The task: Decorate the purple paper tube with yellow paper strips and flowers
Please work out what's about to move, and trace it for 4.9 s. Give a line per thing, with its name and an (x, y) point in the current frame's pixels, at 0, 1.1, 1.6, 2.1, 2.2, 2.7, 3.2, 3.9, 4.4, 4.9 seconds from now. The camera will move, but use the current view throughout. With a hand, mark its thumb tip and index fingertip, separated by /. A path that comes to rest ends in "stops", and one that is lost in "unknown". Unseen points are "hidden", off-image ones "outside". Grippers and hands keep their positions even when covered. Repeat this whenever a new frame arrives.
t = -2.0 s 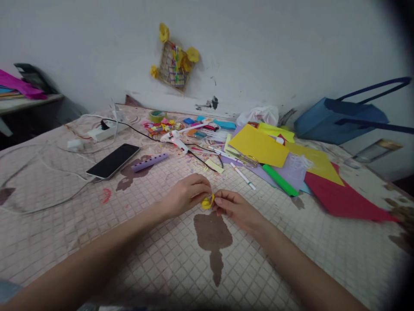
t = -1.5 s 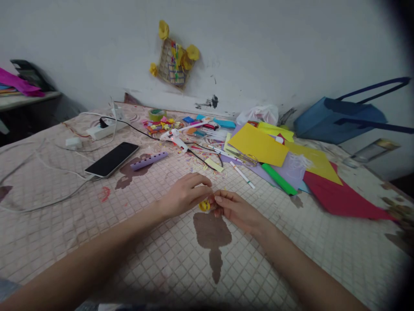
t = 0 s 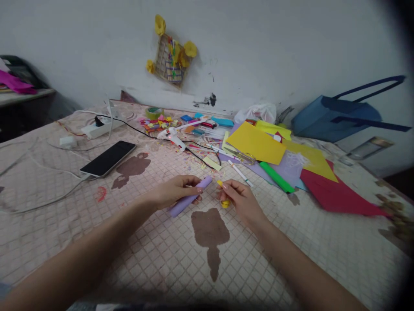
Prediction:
purple paper tube with black dots: (190, 197) (205, 186) stops
curled yellow paper strip: (224, 201) (225, 204) (224, 204) (226, 204) (226, 203) (224, 204) (225, 204) (221, 210) (223, 202) (222, 208)
left hand: (204, 192)/(205, 190) (191, 178)/(188, 184) (202, 179)/(199, 185) (202, 180)/(200, 187) (202, 181)/(199, 189) (201, 178)/(198, 185) (208, 189)/(206, 197) (211, 193)/(205, 205) (213, 194)/(207, 206) (211, 191)/(209, 202)
right hand: (224, 185)/(220, 191) (220, 187)/(216, 192) (220, 187)/(216, 193) (221, 187)/(217, 192) (221, 187)/(217, 193) (220, 188)/(216, 193) (221, 189)/(217, 184) (214, 198)/(211, 198) stops

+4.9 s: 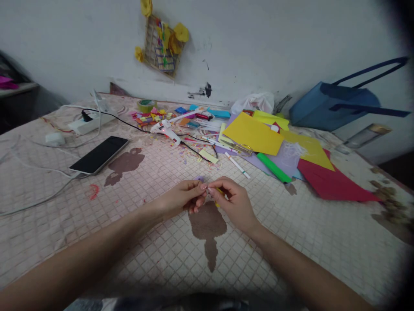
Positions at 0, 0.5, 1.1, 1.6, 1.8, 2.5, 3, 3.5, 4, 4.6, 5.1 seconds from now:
purple paper tube with black dots: (201, 180) (201, 180) (183, 193) (176, 188) (177, 189) (180, 196) (180, 196) (181, 196) (180, 193) (179, 195) (178, 197)
curled yellow paper strip: (218, 201) (217, 203) (216, 196) (209, 190) (205, 188) (206, 190) (205, 190) (206, 191) (209, 193) (208, 193) (206, 194)
left hand: (207, 185)/(204, 196) (196, 174)/(195, 182) (199, 183)/(198, 176) (197, 173)/(194, 167) (193, 168)/(198, 168) (195, 172)/(202, 169) (194, 171)/(202, 170) (193, 171)/(201, 171) (198, 173)/(202, 171) (198, 175)/(201, 174) (198, 176)/(200, 178)
right hand: (211, 190)/(207, 191) (212, 188)/(205, 186) (211, 184)/(209, 174) (209, 177)/(208, 169) (204, 174)/(204, 167) (205, 176)/(204, 166) (203, 176)/(205, 171) (203, 176)/(205, 171) (204, 178)/(206, 176) (205, 177)/(208, 172) (201, 178)/(203, 173)

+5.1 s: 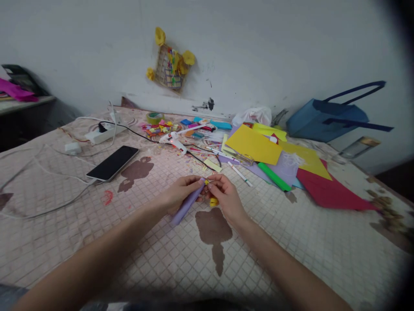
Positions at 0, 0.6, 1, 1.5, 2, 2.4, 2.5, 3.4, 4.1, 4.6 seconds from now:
purple paper tube with black dots: (188, 202) (178, 190) (164, 177) (158, 173) stops
white hot glue gun: (173, 140) (173, 140) (173, 140) (178, 134) (190, 149) stops
left hand: (206, 183)/(208, 185) (190, 172)/(192, 173) (170, 164)/(173, 165) (162, 162)/(162, 159) stops
right hand: (209, 185)/(210, 180) (205, 190)/(206, 187) (194, 158)/(193, 155) (179, 140)/(181, 139) (189, 158)/(188, 156) stops

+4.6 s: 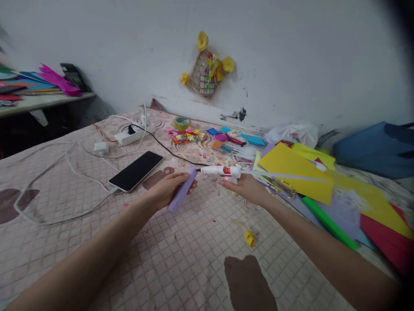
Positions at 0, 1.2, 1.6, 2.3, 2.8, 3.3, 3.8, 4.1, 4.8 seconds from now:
purple paper tube with black dots: (183, 190) (189, 200) (189, 201) (195, 210) (196, 211) (212, 212) (210, 214) (210, 215) (214, 219)
white hot glue gun: (223, 172) (206, 153) (206, 154) (213, 157) (216, 161) stops
left hand: (191, 177)/(193, 178) (198, 187)/(200, 188) (198, 188)/(200, 188) (205, 197)/(207, 196) (206, 198)/(208, 197) (224, 200)/(224, 196) (222, 204)/(223, 201) (223, 204)/(222, 202) (229, 209)/(227, 204)
right hand: (222, 182)/(217, 175) (206, 164)/(209, 163) (208, 164)/(210, 161) (216, 162)/(217, 160) (227, 157)/(226, 160) (257, 222)/(258, 228) (241, 218)/(246, 223) (243, 227)/(245, 226) (240, 219)/(243, 219)

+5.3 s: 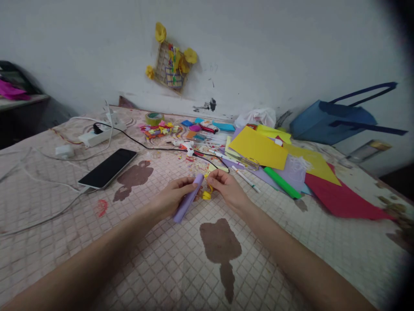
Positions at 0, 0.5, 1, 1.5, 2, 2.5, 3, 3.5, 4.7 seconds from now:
purple paper tube with black dots: (189, 198) (190, 198) (190, 199) (190, 199) (190, 199) (189, 199) (186, 193) (184, 189) (192, 179)
curled yellow paper strip: (207, 194) (206, 194) (206, 195) (205, 194) (205, 197) (204, 198) (199, 187) (195, 176) (182, 181)
left hand: (199, 186)/(201, 183) (199, 187)/(203, 184) (200, 187)/(203, 184) (200, 187)/(203, 184) (200, 187)/(203, 184) (201, 188)/(204, 186) (195, 181)/(196, 176) (186, 175)/(189, 175) (201, 187)/(196, 185)
right hand: (207, 179)/(210, 181) (206, 178)/(209, 182) (206, 179)/(209, 179) (207, 178)/(209, 179) (206, 181)/(208, 178) (207, 178)/(208, 181) (214, 176)/(209, 181) (211, 184)/(209, 188) (194, 200)/(200, 197)

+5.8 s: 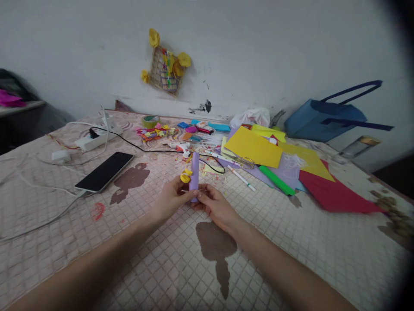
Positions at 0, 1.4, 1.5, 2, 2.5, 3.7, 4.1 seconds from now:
purple paper tube with black dots: (195, 177) (197, 176) (197, 176) (197, 176) (198, 175) (204, 184) (211, 183)
curled yellow paper strip: (186, 176) (205, 173) (207, 174) (206, 175) (207, 176) (212, 183) (214, 189)
left hand: (198, 191)/(195, 186) (198, 194)/(194, 185) (199, 196)/(196, 187) (198, 194)/(195, 185) (198, 194)/(195, 184) (197, 189)/(202, 188) (203, 200)/(199, 193)
right hand: (197, 193)/(196, 189) (216, 176)/(215, 172) (215, 177)/(214, 173) (213, 176)/(207, 182) (211, 181)/(212, 181) (224, 171)/(219, 165) (220, 173)/(220, 172)

